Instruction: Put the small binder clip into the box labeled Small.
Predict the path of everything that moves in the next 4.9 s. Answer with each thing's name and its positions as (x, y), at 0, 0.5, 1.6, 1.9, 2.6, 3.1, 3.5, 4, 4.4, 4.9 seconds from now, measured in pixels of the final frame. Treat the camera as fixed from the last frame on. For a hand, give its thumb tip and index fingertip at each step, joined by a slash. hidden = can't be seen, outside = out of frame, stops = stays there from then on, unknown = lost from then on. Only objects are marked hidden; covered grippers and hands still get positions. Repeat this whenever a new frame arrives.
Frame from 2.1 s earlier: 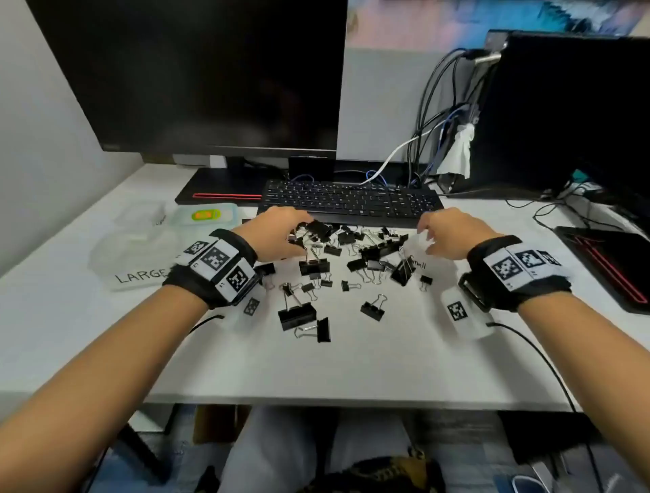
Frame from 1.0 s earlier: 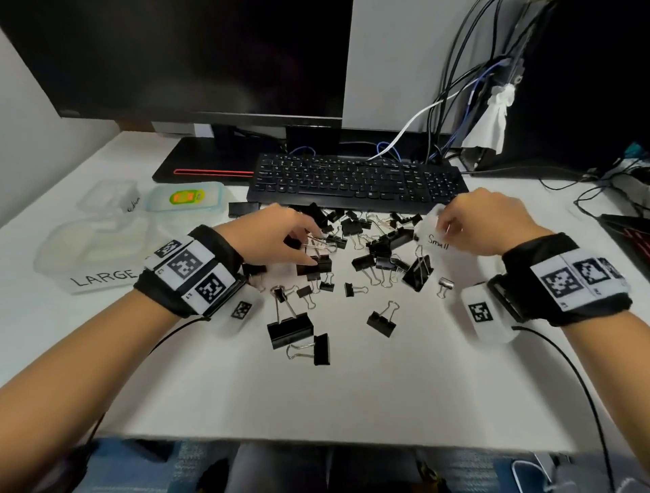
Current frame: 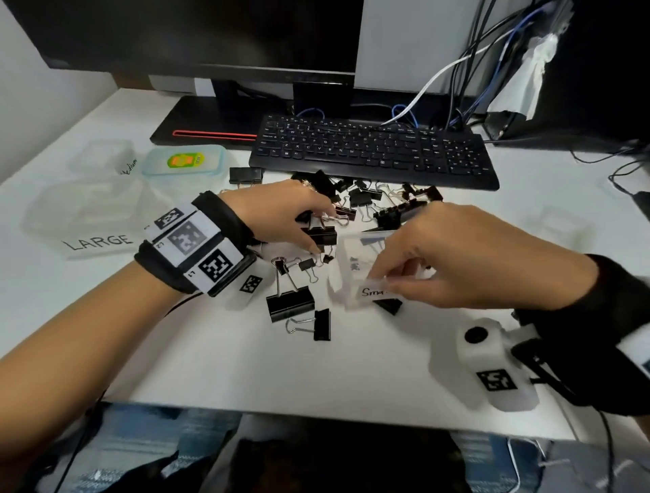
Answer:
clear box labeled Small: (368, 269) (362, 253) (357, 332) (368, 319) stops
small black binder clip: (357, 264) (357, 264) (357, 264) (357, 264) (374, 253) (355, 326) stops
small black binder clip: (307, 265) (307, 265) (307, 265) (307, 265) (307, 265) (322, 261) (333, 259) (334, 237) (355, 271) (338, 305)
left hand: (324, 250)/(338, 214) (324, 248)/(342, 210) (316, 258)/(331, 237) (318, 253)/(331, 243) (328, 248)/(331, 240) (317, 276)/(332, 255) (321, 274)/(321, 260) (312, 235)/(322, 239) (331, 269)/(340, 276) (318, 275)/(316, 275)
right hand: (376, 282)/(363, 288) (375, 267)/(355, 275) (373, 346)/(362, 336) (370, 266)/(370, 255) (384, 259)/(379, 246) (372, 299)/(371, 277) (375, 280)/(375, 283) (369, 273)/(370, 276) stops

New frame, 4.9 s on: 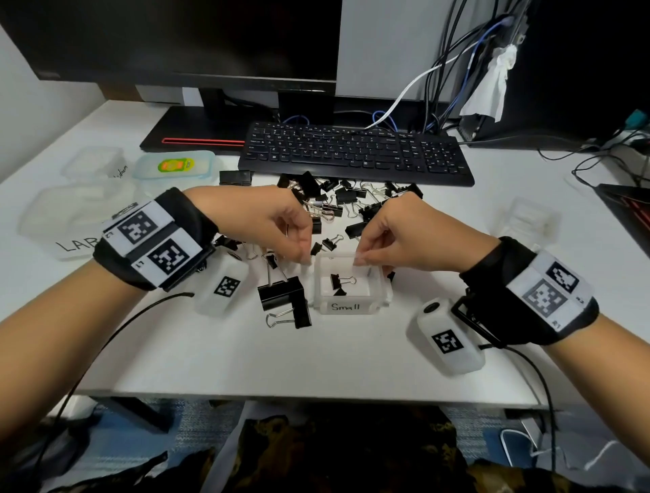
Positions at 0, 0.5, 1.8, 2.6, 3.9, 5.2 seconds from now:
small black binder clip: (330, 244) (328, 244) (323, 238) (347, 282) hidden hidden
large black binder clip: (280, 293) (280, 293) (275, 285) (274, 275) (290, 267) (290, 267)
left hand: (308, 263)/(306, 264) (272, 246)/(287, 245) (275, 268)/(270, 254) (281, 248)/(299, 253) (341, 273)/(349, 263) (369, 182)/(386, 177)
right hand: (357, 258)/(359, 262) (330, 235)/(340, 233) (337, 235)/(330, 233) (348, 266)/(347, 253) (364, 247)/(362, 248) (425, 186)/(402, 186)

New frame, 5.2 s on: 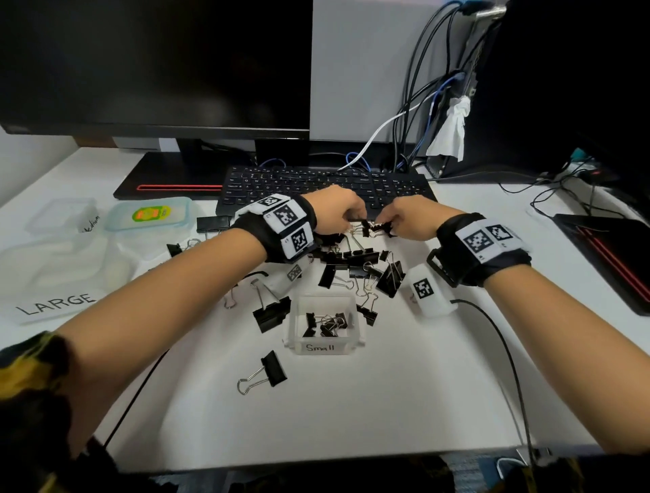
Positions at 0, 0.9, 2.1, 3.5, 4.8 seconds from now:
small black binder clip: hidden (385, 256) (393, 264) (325, 284) hidden
left hand: (346, 224)/(362, 217) (360, 232)/(361, 231) (331, 276)/(330, 265) (261, 214)/(265, 216) (248, 248)/(259, 233)
right hand: (400, 225)/(378, 225) (394, 254)/(393, 250) (391, 257)/(390, 254) (313, 270)/(320, 275) (331, 247)/(324, 238)

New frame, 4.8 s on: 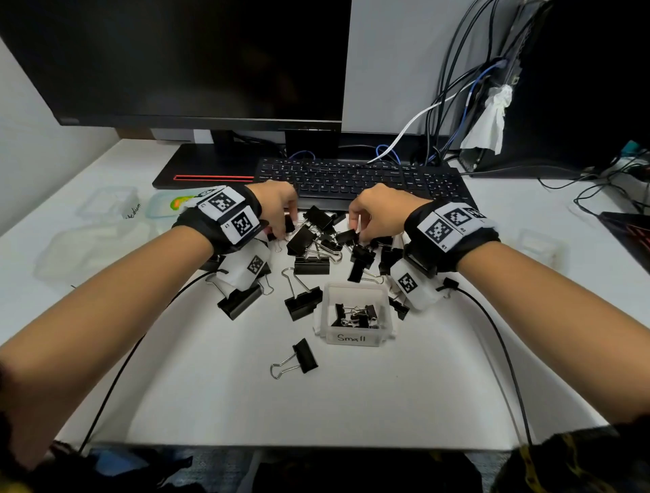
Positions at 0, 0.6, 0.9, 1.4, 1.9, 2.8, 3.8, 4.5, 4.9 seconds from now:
small black binder clip: hidden hidden hidden hidden (370, 245) (380, 218) (355, 292) hidden hidden
small black binder clip: hidden hidden hidden hidden hidden (342, 216) (326, 226) (330, 227) (361, 305)
left hand: (279, 238)/(290, 224) (312, 208)/(331, 199) (324, 214)/(336, 211) (326, 230)/(336, 222) (338, 234)/(349, 225) (330, 229)/(330, 227) (325, 221)/(321, 217) (346, 238)/(339, 235) (364, 313)/(360, 297)
right hand: (361, 240)/(354, 230) (356, 231)/(354, 230) (379, 225)/(379, 225) (385, 232)/(362, 233) (376, 252)/(369, 242) (387, 222)/(387, 220) (362, 295)/(362, 287) (368, 279)/(383, 276) (371, 289)/(381, 292)

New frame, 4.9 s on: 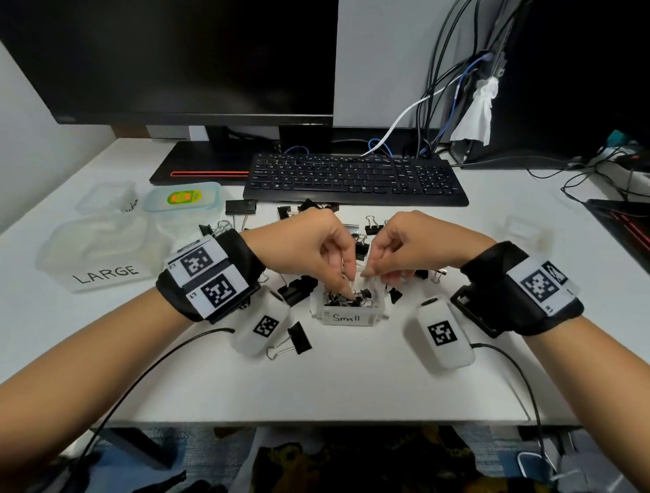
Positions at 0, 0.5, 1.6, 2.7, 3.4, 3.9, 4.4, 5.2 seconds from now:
small black binder clip: hidden hidden hidden (286, 222) (293, 216) (300, 211) hidden hidden
small black binder clip: hidden hidden hidden (312, 224) (310, 226) (335, 269) hidden hidden
left hand: (355, 294)/(352, 280) (327, 210)/(328, 222) (288, 222)/(289, 211) (277, 205)/(280, 183) (286, 225)/(289, 223) (297, 219)/(304, 210) (331, 255)/(335, 254) (301, 217)/(301, 213)
right hand: (362, 273)/(372, 276) (346, 254)/(362, 261) (326, 232)/(310, 207) (320, 226)/(308, 217) (328, 227)/(322, 221) (341, 258)/(327, 252) (345, 228)/(340, 228) (332, 241)/(313, 239)

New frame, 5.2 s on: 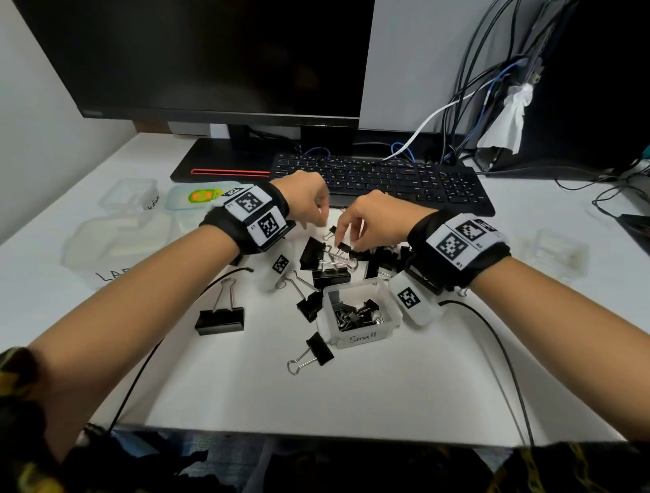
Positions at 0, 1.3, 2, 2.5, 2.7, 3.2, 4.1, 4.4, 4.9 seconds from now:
small black binder clip: (332, 231) (358, 287) hidden hidden hidden hidden hidden hidden hidden
small black binder clip: hidden (352, 217) (363, 263) hidden hidden hidden hidden hidden hidden
small black binder clip: hidden hidden hidden hidden hidden (421, 282) (421, 278) (423, 252) (383, 236)
left hand: (324, 222)/(323, 217) (362, 293)/(357, 284) (286, 234)/(294, 237) (319, 267)/(328, 248) (331, 273)/(337, 260) (336, 270)/(345, 265) (366, 231)/(372, 231) (378, 255)/(380, 248) (353, 241)/(358, 243)
right hand: (356, 248)/(336, 245) (364, 236)/(363, 236) (363, 268)/(356, 266) (400, 267)/(393, 245) (418, 270)/(409, 241) (434, 210)/(426, 216) (426, 287)/(422, 276) (430, 253)/(422, 250) (396, 243)/(392, 243)

